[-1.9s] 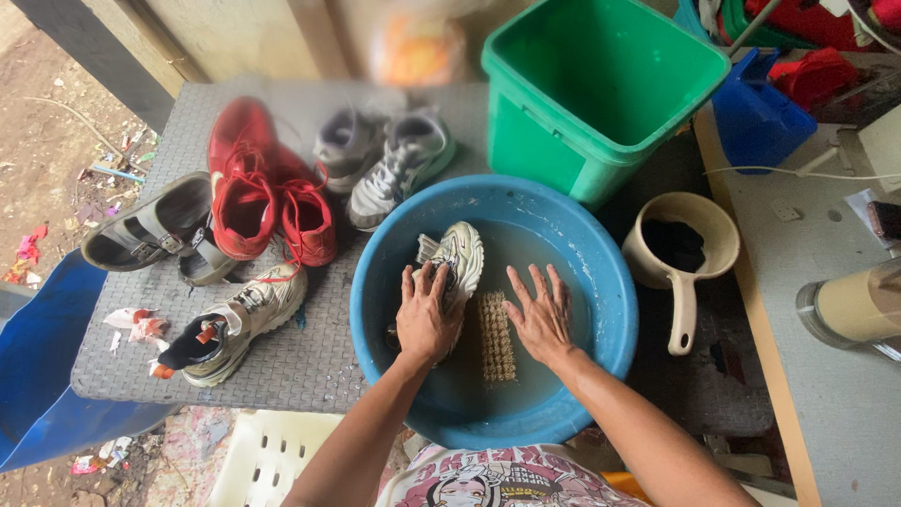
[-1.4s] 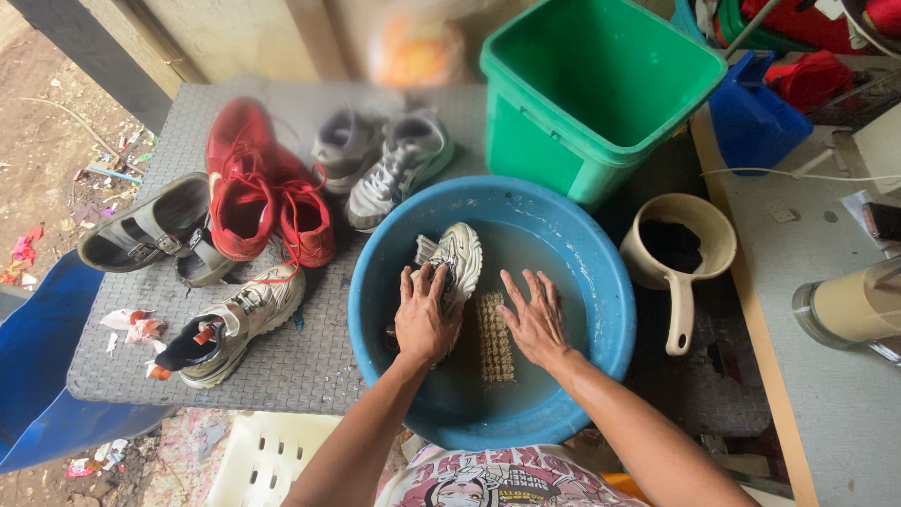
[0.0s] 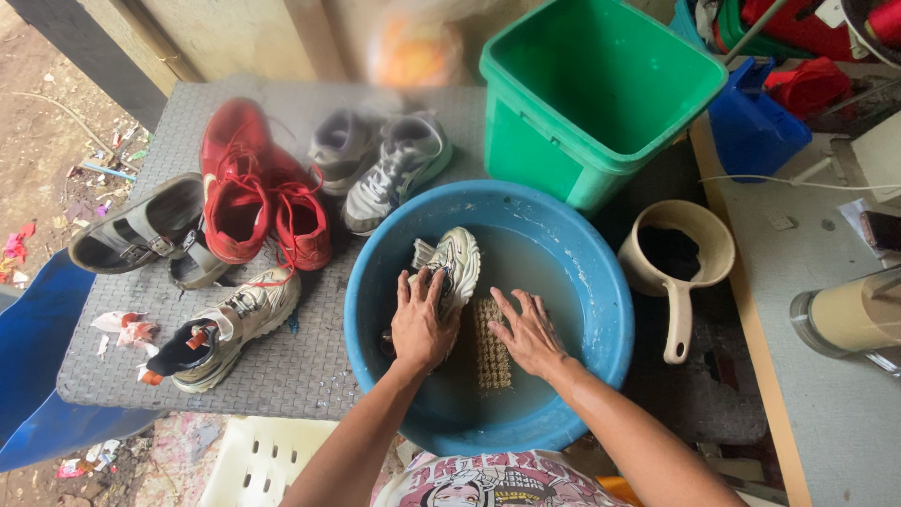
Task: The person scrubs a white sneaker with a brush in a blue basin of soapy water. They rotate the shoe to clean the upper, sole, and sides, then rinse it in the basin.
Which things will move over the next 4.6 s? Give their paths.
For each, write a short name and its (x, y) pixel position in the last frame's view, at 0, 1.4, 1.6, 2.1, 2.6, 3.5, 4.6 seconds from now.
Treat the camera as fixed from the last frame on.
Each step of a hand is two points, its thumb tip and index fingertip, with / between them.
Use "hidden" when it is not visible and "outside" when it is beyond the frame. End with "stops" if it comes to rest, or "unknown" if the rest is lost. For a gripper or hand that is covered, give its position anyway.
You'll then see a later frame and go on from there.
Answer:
white sneaker: (448, 280) (448, 280) (448, 280) (448, 280) (448, 280) (448, 280) (502, 347)
wooden scrub brush: (491, 344) (515, 323) (521, 335) (495, 284) (503, 275) (563, 318) (566, 310)
white soap bar: (422, 253) hidden (430, 272) hidden hidden (516, 259) (668, 247)
left hand: (456, 312)/(440, 271) (421, 292)/(422, 283) (435, 280)/(417, 249) (475, 251)/(505, 257) (479, 265)/(504, 261) (533, 265)/(524, 265) (506, 320)/(470, 342)
right hand: (491, 324)/(495, 288) (502, 333)/(546, 271) (506, 339)/(525, 318) (494, 280)/(525, 239) (498, 267)/(515, 223) (563, 302)/(579, 275) (576, 298)/(578, 287)

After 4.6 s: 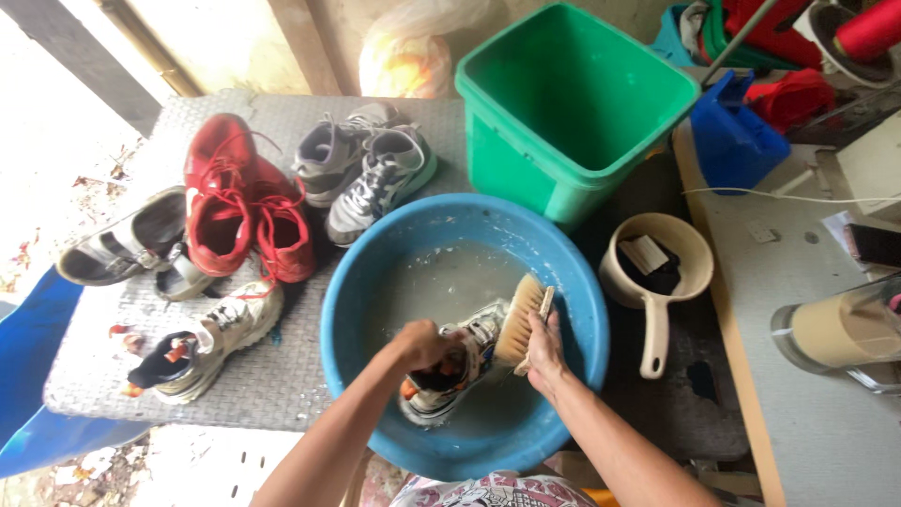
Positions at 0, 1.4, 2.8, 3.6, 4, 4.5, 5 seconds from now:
white sneaker: (458, 362) (444, 306) (402, 312) (416, 310) (405, 301) (391, 295) (386, 295)
wooden scrub brush: (525, 323) (481, 252) (423, 304) (480, 306) (450, 300) (449, 284) (423, 285)
left hand: (463, 334)/(430, 358) (434, 297)/(447, 302) (410, 288)/(429, 310) (406, 296)/(420, 314) (445, 321)/(452, 313) (426, 327)/(430, 321) (430, 330)/(432, 338)
right hand: (533, 310)/(537, 299) (474, 263)/(495, 224) (421, 321)/(444, 279) (467, 317)/(517, 285) (464, 318)/(468, 286) (464, 307)/(464, 273) (450, 320)/(455, 279)

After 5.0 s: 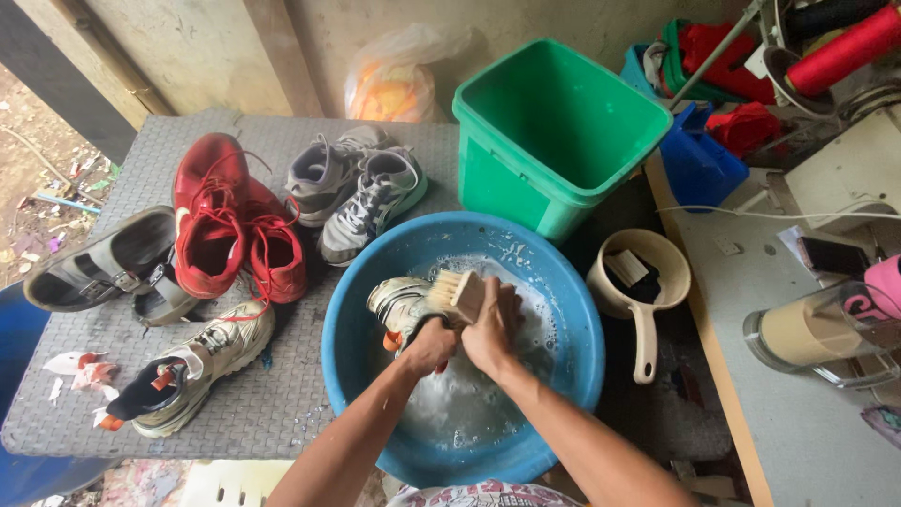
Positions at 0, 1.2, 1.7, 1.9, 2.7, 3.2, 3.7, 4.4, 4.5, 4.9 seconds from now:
white sneaker: (412, 306) (445, 319) (424, 316) (422, 314) (443, 320) (453, 332) (464, 306) (467, 289) (461, 283) (457, 278)
wooden scrub brush: (458, 294) (517, 294) (482, 312) (488, 311) (467, 352) (525, 341) (482, 294) (461, 331) (464, 348) (467, 326)
left hand: (462, 339)/(463, 347) (473, 307)/(476, 344) (458, 307)/(468, 338) (450, 309)/(465, 329) (458, 317)/(468, 331) (460, 364)/(449, 348) (462, 310)/(475, 316) (447, 287)/(459, 300) (434, 281)/(452, 290) (419, 278)/(445, 281)
right hand: (483, 329)/(490, 289) (517, 289)/(545, 264) (481, 318)/(517, 291) (485, 319)/(518, 292) (470, 344)/(506, 309) (523, 342)/(552, 315) (464, 310)/(491, 270) (456, 337)/(473, 286) (463, 356)/(477, 304) (472, 356)/(456, 310)

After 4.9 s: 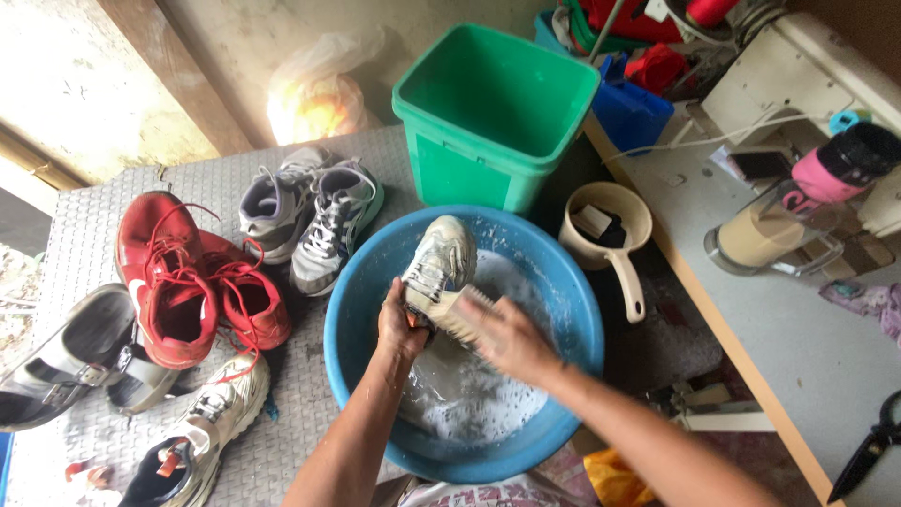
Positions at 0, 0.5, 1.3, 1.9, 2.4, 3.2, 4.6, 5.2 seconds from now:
white sneaker: (436, 273) (433, 271) (434, 318) (436, 322) (442, 315) (428, 312) (419, 321) (412, 327)
wooden scrub brush: (465, 314) (468, 312) (457, 301) (479, 271) (477, 264) (484, 310) (467, 269) (505, 314)
left hand: (400, 284)/(426, 279) (399, 281)/(425, 274) (444, 325)/(450, 329) (438, 326)/(446, 327) (425, 323)/(435, 328) (430, 297)/(416, 249) (416, 312)/(425, 282) (431, 330)/(407, 254)
right hand: (477, 340)/(451, 301) (475, 342)/(480, 287) (459, 297)/(471, 258) (480, 278)/(494, 238) (482, 257)/(474, 228) (489, 342)/(500, 301) (468, 284)/(478, 256) (510, 335)/(527, 288)

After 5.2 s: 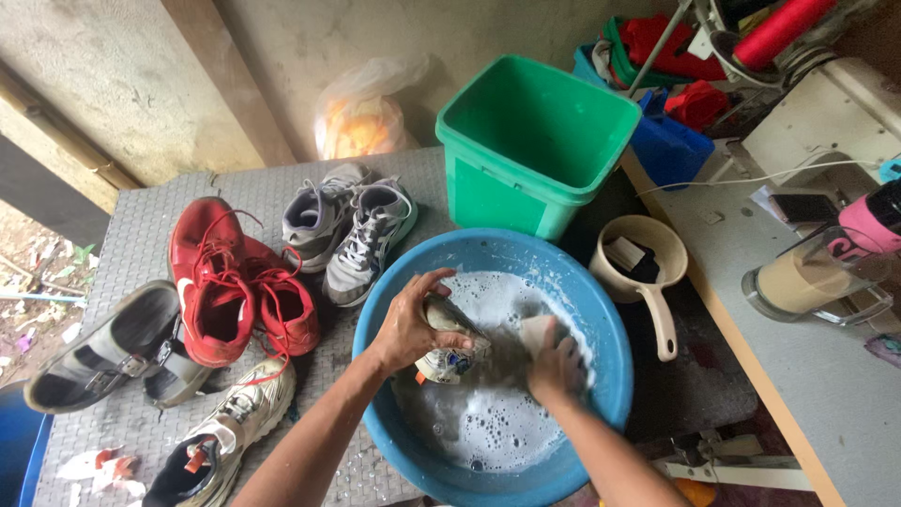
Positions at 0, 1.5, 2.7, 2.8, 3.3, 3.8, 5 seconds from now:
white sneaker: (450, 345) (478, 327) (458, 332) (456, 329) (457, 315) (480, 316) (468, 310)
wooden scrub brush: (536, 339) (502, 263) (474, 269) (475, 289) (479, 288) (521, 255) (545, 350)
left hand: (470, 349)/(451, 272) (498, 312)/(504, 269) (451, 249)/(468, 258) (450, 246)/(466, 256) (447, 249)/(469, 256) (484, 241)/(490, 259) (460, 249)/(479, 269)
right hand: (540, 362)/(560, 316) (502, 279)/(526, 253) (471, 305)/(500, 266) (478, 315)/(493, 276) (477, 296)/(507, 248) (508, 252)/(549, 218) (530, 357)/(559, 317)

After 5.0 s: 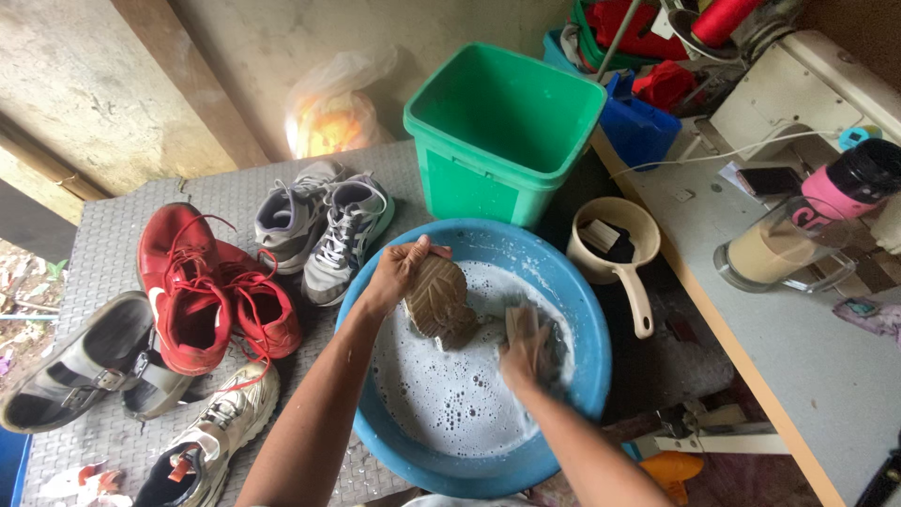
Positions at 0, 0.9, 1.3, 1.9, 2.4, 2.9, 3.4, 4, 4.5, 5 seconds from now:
white sneaker: (438, 299) (447, 305) (436, 292) (428, 298) (430, 277) (431, 289) (455, 299) (432, 286) (439, 299) (439, 293)
wooden scrub brush: (520, 332) (480, 251) (455, 301) (441, 269) (434, 300) (512, 333) (496, 258) (444, 310) (446, 320) (527, 325)
left hand: (425, 238)/(447, 257) (450, 236)/(461, 243) (424, 228)/(453, 247) (417, 239)/(428, 240) (421, 230)/(432, 236) (411, 229)/(424, 240) (454, 248)/(452, 249) (432, 239)/(432, 242) (451, 241)/(441, 242) (429, 241)/(435, 250)
right hand: (505, 340)/(531, 298) (472, 245)/(513, 211) (449, 320)/(459, 261) (440, 298)/(455, 247) (430, 320)/(445, 275) (489, 344)/(514, 301) (499, 246)/(526, 230) (444, 312)/(477, 280) (445, 317)/(484, 282) (509, 324)/(531, 276)

